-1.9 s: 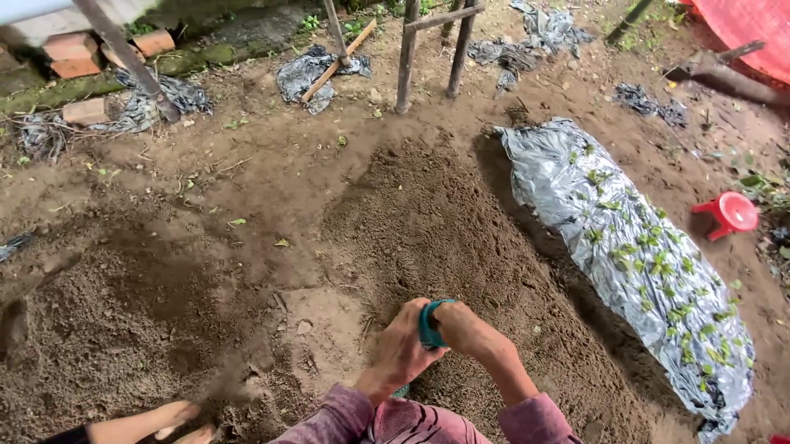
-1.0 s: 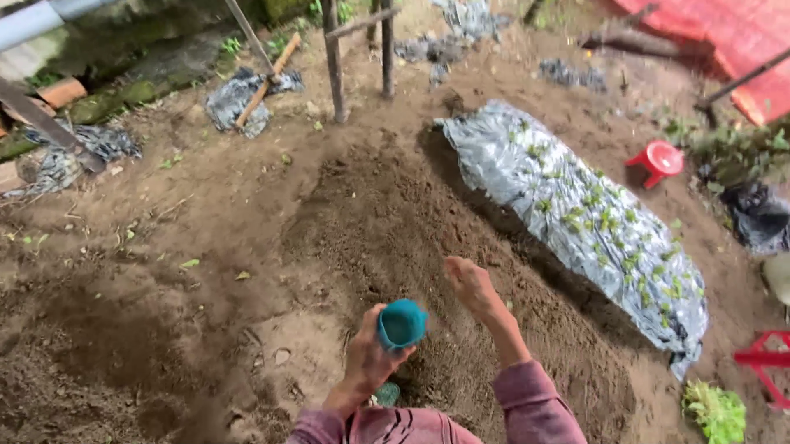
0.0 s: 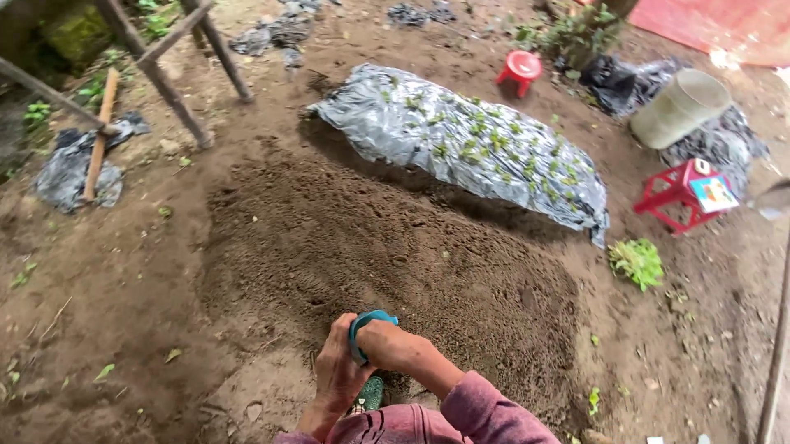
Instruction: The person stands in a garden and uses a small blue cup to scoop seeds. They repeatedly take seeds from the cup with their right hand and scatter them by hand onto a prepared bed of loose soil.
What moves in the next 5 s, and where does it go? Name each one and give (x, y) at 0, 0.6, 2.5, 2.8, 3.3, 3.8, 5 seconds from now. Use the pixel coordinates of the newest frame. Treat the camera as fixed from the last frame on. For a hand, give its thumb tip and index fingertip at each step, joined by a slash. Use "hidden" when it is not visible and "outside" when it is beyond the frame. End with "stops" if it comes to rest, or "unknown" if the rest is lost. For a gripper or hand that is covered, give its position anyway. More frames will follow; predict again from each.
small blue plastic cup: (369, 333) (373, 328) (409, 323) (408, 321) (415, 328) (462, 348) (538, 387)
left hand: (386, 353)/(353, 316) (389, 349)/(358, 311) (423, 345)/(400, 301) (418, 346)/(397, 300) (422, 354)/(406, 306) (461, 377)/(453, 324) (548, 414)/(527, 359)
right hand: (381, 351)/(378, 357) (466, 263)/(462, 255) (562, 291)/(558, 284) (640, 288)/(630, 276) (460, 329)/(455, 328) (478, 386)/(476, 391) (731, 354)/(723, 350)

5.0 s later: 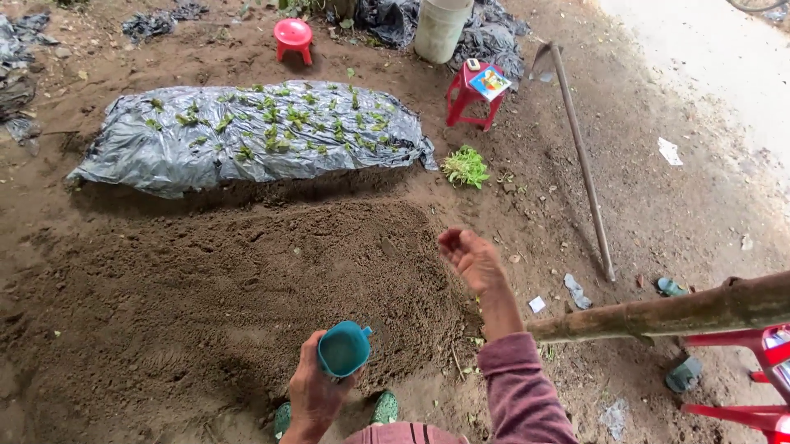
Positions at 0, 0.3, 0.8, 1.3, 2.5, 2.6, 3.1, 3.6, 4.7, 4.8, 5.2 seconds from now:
small blue plastic cup: (343, 349) (349, 345) (374, 346) (392, 344) (386, 359) (386, 355) (382, 361) (379, 338) (364, 321) (365, 312) (360, 296)
left hand: (363, 366)/(323, 331) (369, 364)/(331, 331) (387, 365)/(354, 328) (404, 359)/(374, 327) (404, 378)/(367, 341) (404, 376)/(364, 340) (405, 380)/(367, 338) (365, 358)/(358, 342) (355, 335)/(359, 343) (356, 323)/(361, 336) (226, 282)/(230, 275)
right hand: (456, 233)/(452, 233) (457, 245)/(452, 235) (414, 329)/(407, 331) (401, 365)/(402, 375) (451, 289)/(446, 273) (437, 297)/(428, 280) (412, 355)/(407, 358) (404, 353)/(409, 361) (377, 342)/(385, 349) (380, 335)/(382, 342) (380, 321)/(373, 316)

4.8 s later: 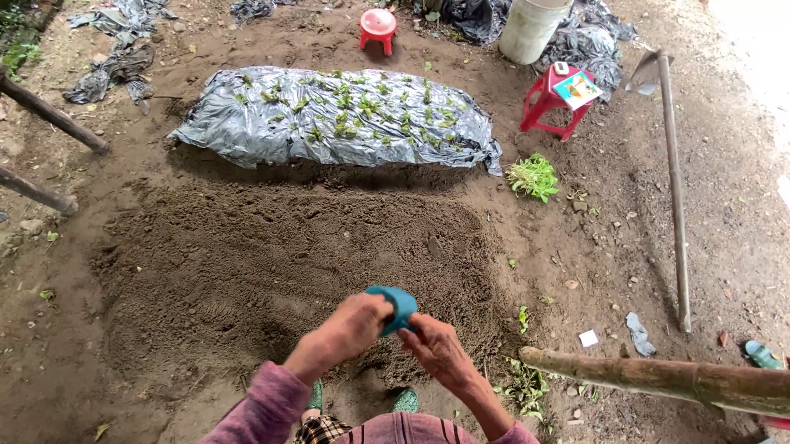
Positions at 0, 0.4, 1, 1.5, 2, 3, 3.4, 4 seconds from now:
small blue plastic cup: (394, 308) (392, 291) (356, 295) (311, 316) (304, 324) (310, 312) (294, 316) (286, 319)
left hand: (382, 317)/(384, 331) (271, 252)/(276, 246) (168, 231)/(161, 215) (297, 327)/(302, 332) (302, 340)/(305, 351) (83, 241)/(62, 250) (263, 332)/(278, 324) (283, 336)/(277, 348)
right hand: (405, 334)/(405, 341) (407, 320)/(401, 313) (367, 321)/(365, 312) (318, 338)/(322, 348) (306, 348)/(312, 356) (330, 334)/(325, 340) (302, 339)/(305, 338) (290, 345)/(295, 351)

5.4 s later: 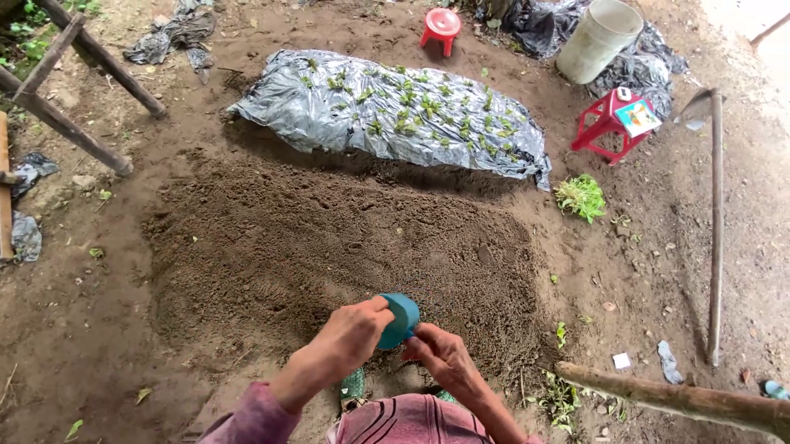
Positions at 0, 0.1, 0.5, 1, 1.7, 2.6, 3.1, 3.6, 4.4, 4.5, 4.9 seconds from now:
small blue plastic cup: (396, 319) (394, 321) (395, 314) (458, 289) (416, 307) (351, 315) (394, 308) (384, 313) (242, 295) (216, 281) (202, 276)
left hand: (377, 325)/(383, 332) (374, 331)/(380, 339) (390, 327)/(392, 341) (387, 221)/(394, 221) (373, 287)/(377, 282) (341, 333)/(345, 340) (242, 269)/(235, 256) (290, 313)/(290, 289) (247, 317)/(244, 320) (213, 294)/(214, 298) (104, 221)/(116, 206)
right hand: (411, 343)/(402, 341) (404, 346)/(397, 344) (406, 341)/(399, 342) (470, 324)/(458, 320) (433, 336)/(421, 335) (362, 343)/(354, 346) (410, 337)/(400, 340) (400, 342)/(391, 341) (250, 319)/(250, 326) (224, 308)/(224, 314) (210, 303)/(204, 308)

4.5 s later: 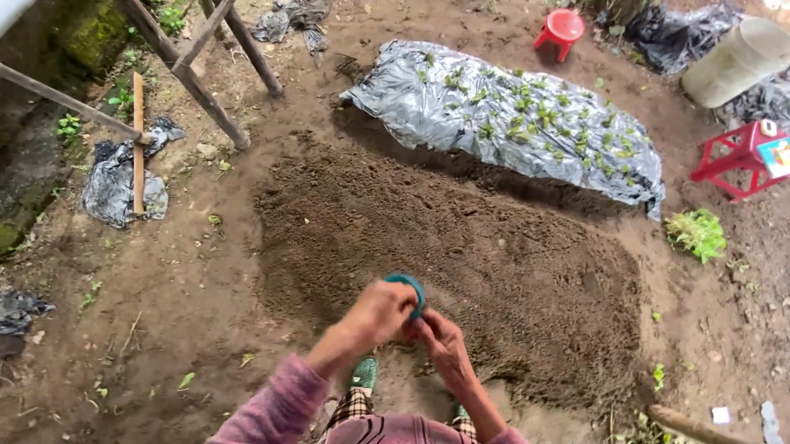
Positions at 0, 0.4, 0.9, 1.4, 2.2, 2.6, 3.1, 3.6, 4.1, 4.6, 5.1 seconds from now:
small blue plastic cup: (406, 296) (397, 290) (380, 304) (414, 307) (447, 300) (415, 306) (383, 287) (359, 268) (337, 281) (274, 279) (303, 281)
left hand: (409, 310)/(410, 315) (322, 223)/(326, 208) (381, 336)/(376, 338) (403, 317)/(405, 327) (347, 260)/(348, 245) (403, 320)/(406, 322) (367, 305)/(368, 312) (297, 245)/(297, 251) (268, 236)/(277, 225) (256, 294)/(257, 299) (257, 277)/(263, 281)
right hand: (417, 326)/(410, 329) (407, 319)/(396, 321) (388, 338)/(382, 329) (415, 335)/(407, 333) (456, 328)/(444, 324) (421, 333)/(415, 336) (385, 317)/(387, 327) (361, 297)/(354, 292) (332, 314)/(328, 308) (266, 309)/(266, 302) (295, 311)/(292, 304)

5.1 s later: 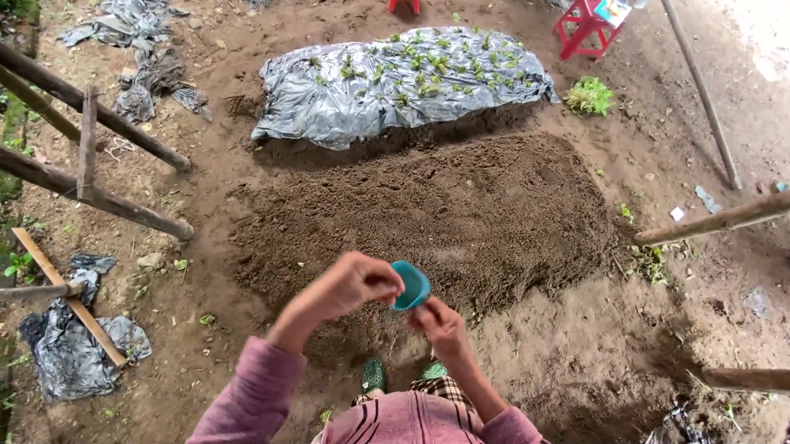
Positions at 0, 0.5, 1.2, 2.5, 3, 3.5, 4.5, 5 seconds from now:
small blue plastic cup: (407, 285) (439, 276) (401, 287) (385, 286) (404, 282) (425, 278) (397, 298) (430, 276)
left hand: (395, 297)/(402, 296) (376, 268)/(380, 272) (404, 309)/(403, 311) (369, 305)/(379, 313) (395, 291)/(404, 290) (366, 295)/(367, 279) (379, 312)/(380, 320) (380, 231)/(388, 230)
right hand: (421, 311)/(411, 309) (452, 301)/(444, 295) (413, 309)/(405, 313) (396, 315)/(391, 322) (417, 308)/(406, 308) (438, 305)/(428, 302) (407, 323)/(401, 333) (444, 302)/(434, 299)

